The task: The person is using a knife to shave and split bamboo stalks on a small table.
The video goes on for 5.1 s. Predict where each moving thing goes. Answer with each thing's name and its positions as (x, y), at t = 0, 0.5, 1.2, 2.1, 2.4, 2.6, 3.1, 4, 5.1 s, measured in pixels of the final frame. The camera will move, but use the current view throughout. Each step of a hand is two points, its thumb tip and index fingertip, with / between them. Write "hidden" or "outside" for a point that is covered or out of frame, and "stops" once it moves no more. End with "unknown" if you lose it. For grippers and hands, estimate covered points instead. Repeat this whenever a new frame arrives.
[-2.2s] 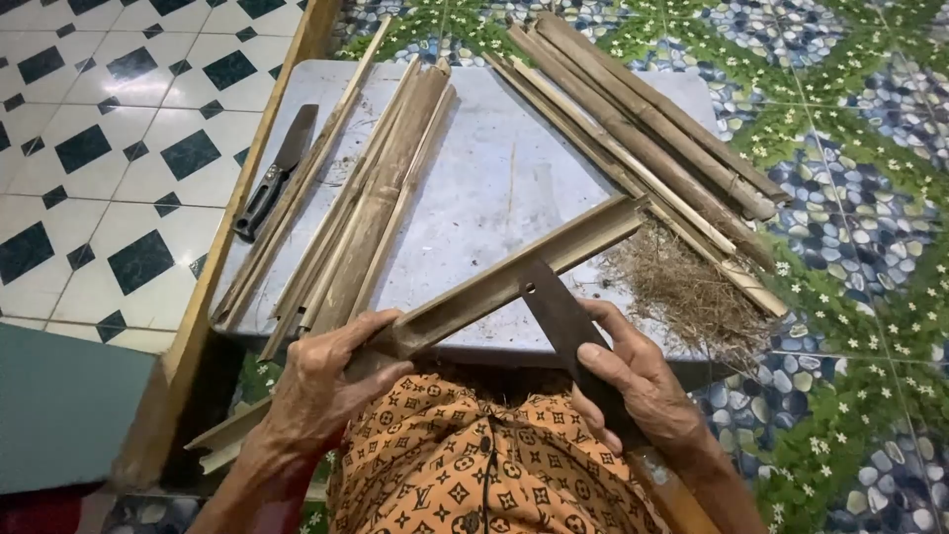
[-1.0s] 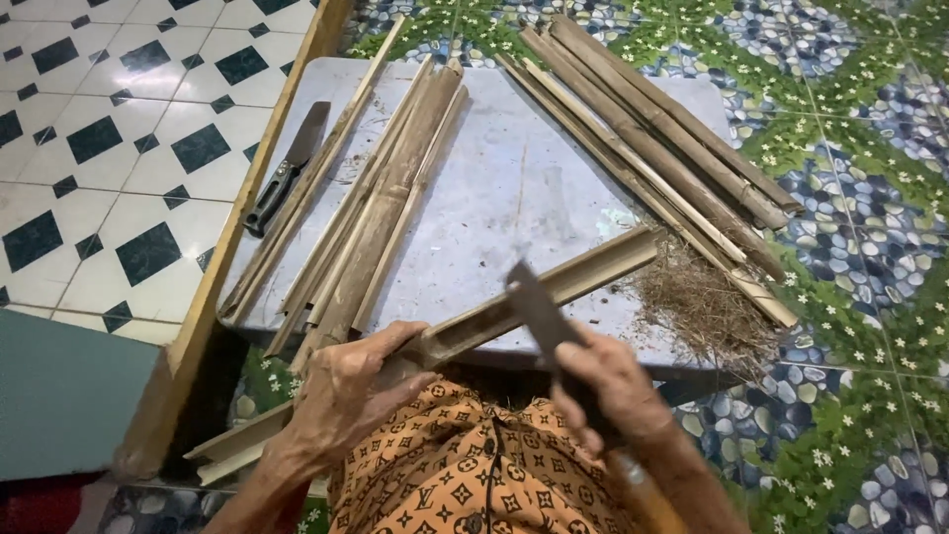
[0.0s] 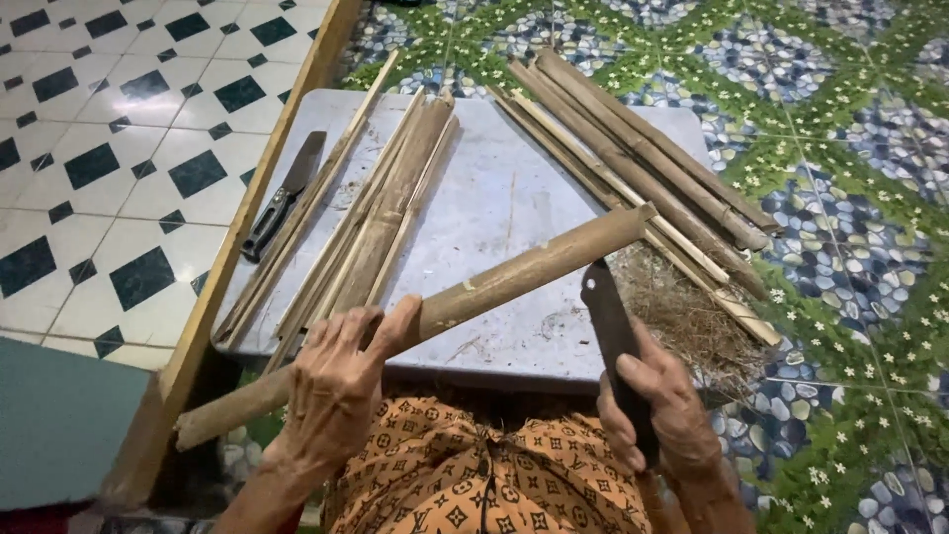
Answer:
split bamboo stalk: (433, 316) (443, 339) (455, 337) (419, 375) (441, 360) (419, 365) (436, 366) stops
dark cleaver with wooden handle: (623, 363) (616, 354) (555, 382) (681, 331) (548, 388) (501, 411) (561, 380) (573, 367) (547, 381)
left hand: (367, 340)/(404, 297) (385, 358)/(422, 310) (427, 378)/(430, 322) (372, 416)/(385, 371) (410, 397)/(401, 356) (406, 380)/(402, 366) (411, 382)/(409, 367) (414, 389)/(402, 369) (413, 403)/(404, 377)
right hand: (617, 362)/(591, 309) (613, 359)/(606, 287) (545, 382)/(531, 359) (676, 310)/(661, 302) (537, 375)/(519, 356) (492, 408)/(469, 401) (550, 362)/(530, 330) (559, 354)/(535, 325) (540, 373)/(515, 346)

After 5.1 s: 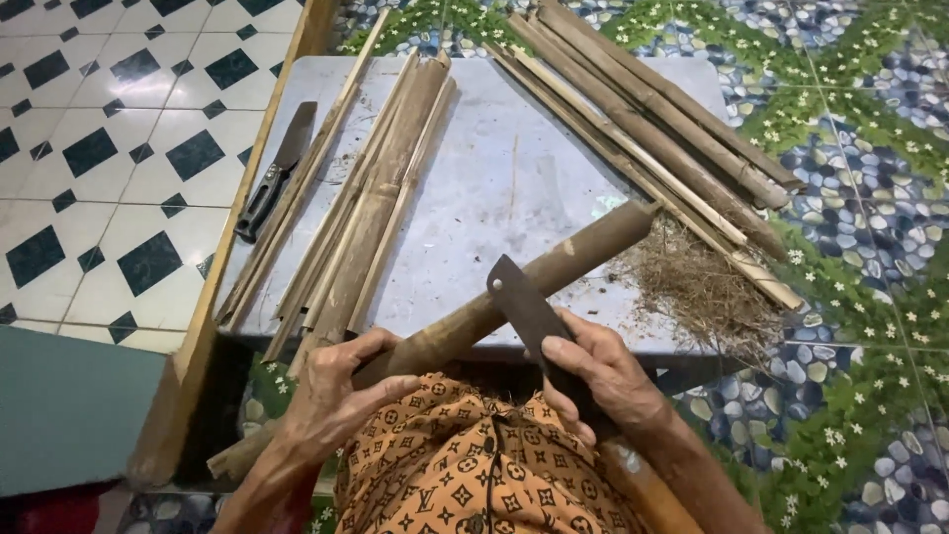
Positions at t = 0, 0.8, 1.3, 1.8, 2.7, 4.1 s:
split bamboo stalk: (433, 344) (401, 368) (415, 360) (407, 360) (408, 359) (417, 354)
dark cleaver with wooden handle: (553, 353) (638, 300) (581, 335) (595, 321) (604, 317) (606, 323)
left hand: (416, 378)/(407, 352) (386, 404)/(382, 387) (398, 395)/(400, 375) (391, 398)/(393, 380) (395, 393)/(389, 374) (403, 383)/(393, 350)
right hand: (545, 345)/(519, 317) (628, 288)/(620, 291) (571, 326)/(549, 313) (585, 314)/(563, 290) (598, 309)/(576, 278) (598, 311)/(581, 306)

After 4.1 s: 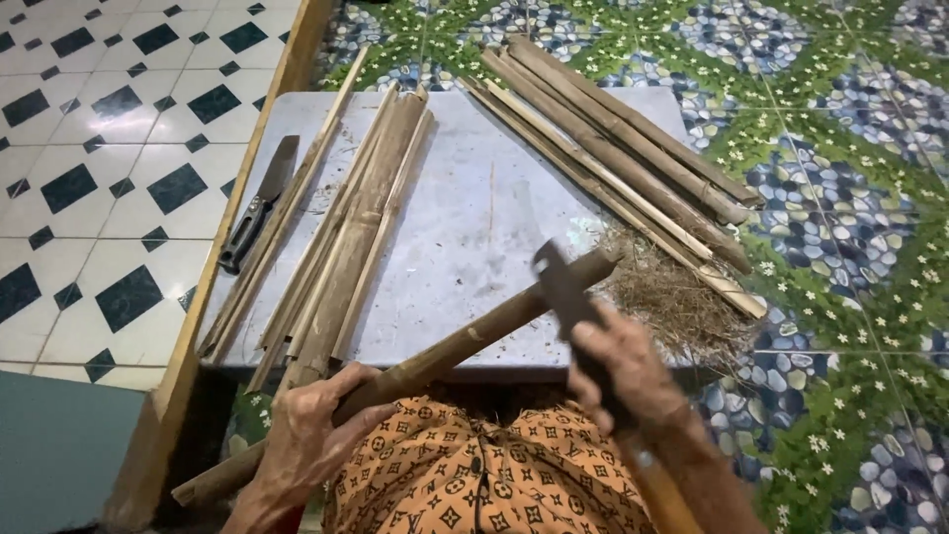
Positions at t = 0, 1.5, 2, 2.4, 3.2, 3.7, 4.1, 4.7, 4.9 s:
split bamboo stalk: (403, 378) (415, 374) (416, 381) (408, 381) (408, 381) (412, 381) (416, 384) (416, 306) (428, 311)
dark cleaver with wooden handle: (583, 338) (504, 394) (517, 382) (503, 396) (524, 371) (504, 387) (494, 398) (576, 337) (516, 363)
left hand: (391, 407)/(380, 375) (405, 411)/(410, 386) (399, 416)/(408, 386) (397, 410)/(406, 391) (397, 414)/(418, 359) (396, 415)/(419, 363) (399, 419)/(425, 366) (411, 334)/(400, 317) (428, 338)/(410, 325)
right hand: (574, 326)/(559, 323) (497, 387)/(477, 375) (510, 381)/(489, 356) (495, 390)/(479, 387) (516, 368)/(498, 348) (502, 385)/(485, 388) (497, 388)/(478, 377) (570, 330)/(550, 317) (508, 360)/(494, 349)

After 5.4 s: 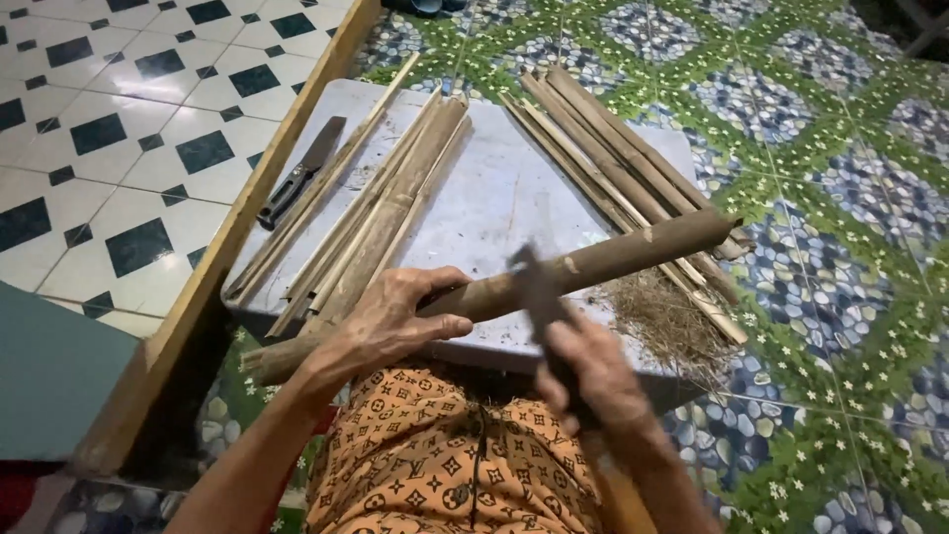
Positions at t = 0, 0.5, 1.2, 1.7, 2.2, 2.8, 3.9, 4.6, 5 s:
split bamboo stalk: (483, 300) (486, 297) (489, 300) (486, 302) (478, 299) (464, 303) (436, 254) (440, 263) (443, 267)
dark cleaver with wooden handle: (556, 338) (566, 331) (601, 320) (557, 341) (572, 327) (694, 302) (565, 329) stops
left hand: (468, 323)/(472, 299) (473, 323)/(468, 275) (471, 325)/(468, 280) (476, 327)/(473, 295) (464, 318)/(470, 295) (459, 324)/(459, 301) (431, 288)/(426, 244) (436, 290)/(433, 251) (440, 294)/(436, 259)
right hand: (552, 328)/(532, 331) (564, 323)/(540, 314) (598, 313)/(578, 305) (557, 334)/(529, 314) (569, 316)/(555, 324) (701, 283)/(679, 286) (562, 310)/(566, 284) (563, 309)/(556, 289) (562, 310)/(549, 305)

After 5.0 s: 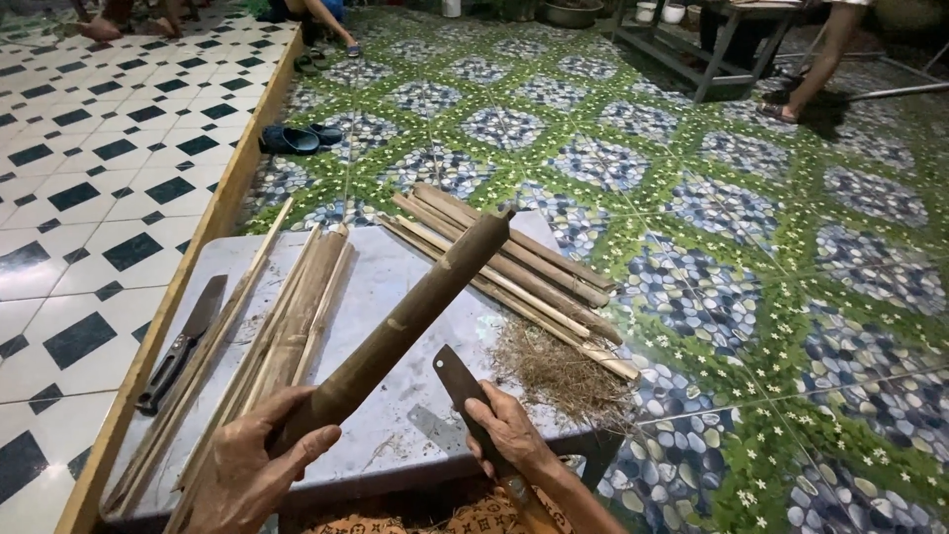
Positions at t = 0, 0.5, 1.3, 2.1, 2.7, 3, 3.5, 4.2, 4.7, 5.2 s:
split bamboo stalk: (334, 400) (340, 401) (382, 427) (366, 424) (306, 387) (310, 390) (320, 393) (330, 398) (336, 400) (340, 401)
dark cleaver with wooden handle: (476, 418) (476, 418) (439, 455) (437, 451) (445, 439) stops
left hand: (335, 430)/(327, 394) (347, 416)/(350, 405) (383, 460)/(380, 396) (359, 456)/(369, 393) (314, 431)/(286, 365) (317, 431)/(292, 366) (324, 436)/(304, 369) (331, 439)/(316, 372) (338, 435)/(319, 377) (344, 434)/(326, 381)
right hand: (465, 402)/(456, 400) (477, 401)/(462, 401) (435, 447)/(414, 431) (437, 448)/(410, 411) (437, 435)/(422, 411) stops

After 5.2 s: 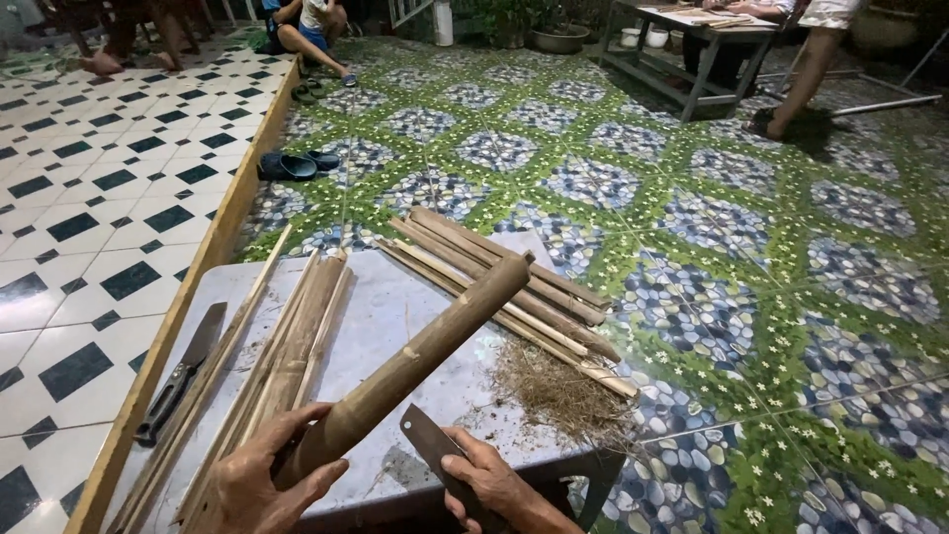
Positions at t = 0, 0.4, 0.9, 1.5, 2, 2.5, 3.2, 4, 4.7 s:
split bamboo stalk: (342, 424) (346, 425) (351, 430) (354, 429) (355, 431) (353, 422) (355, 425) (346, 425) (380, 435)
left hand: (347, 457)/(328, 404) (347, 462)/(332, 408) (349, 469)/(336, 410) (353, 471)/(341, 410) (358, 469)/(344, 411) (360, 457)/(344, 398) (360, 459)/(348, 401) (356, 461)/(340, 398) (382, 467)/(371, 410)

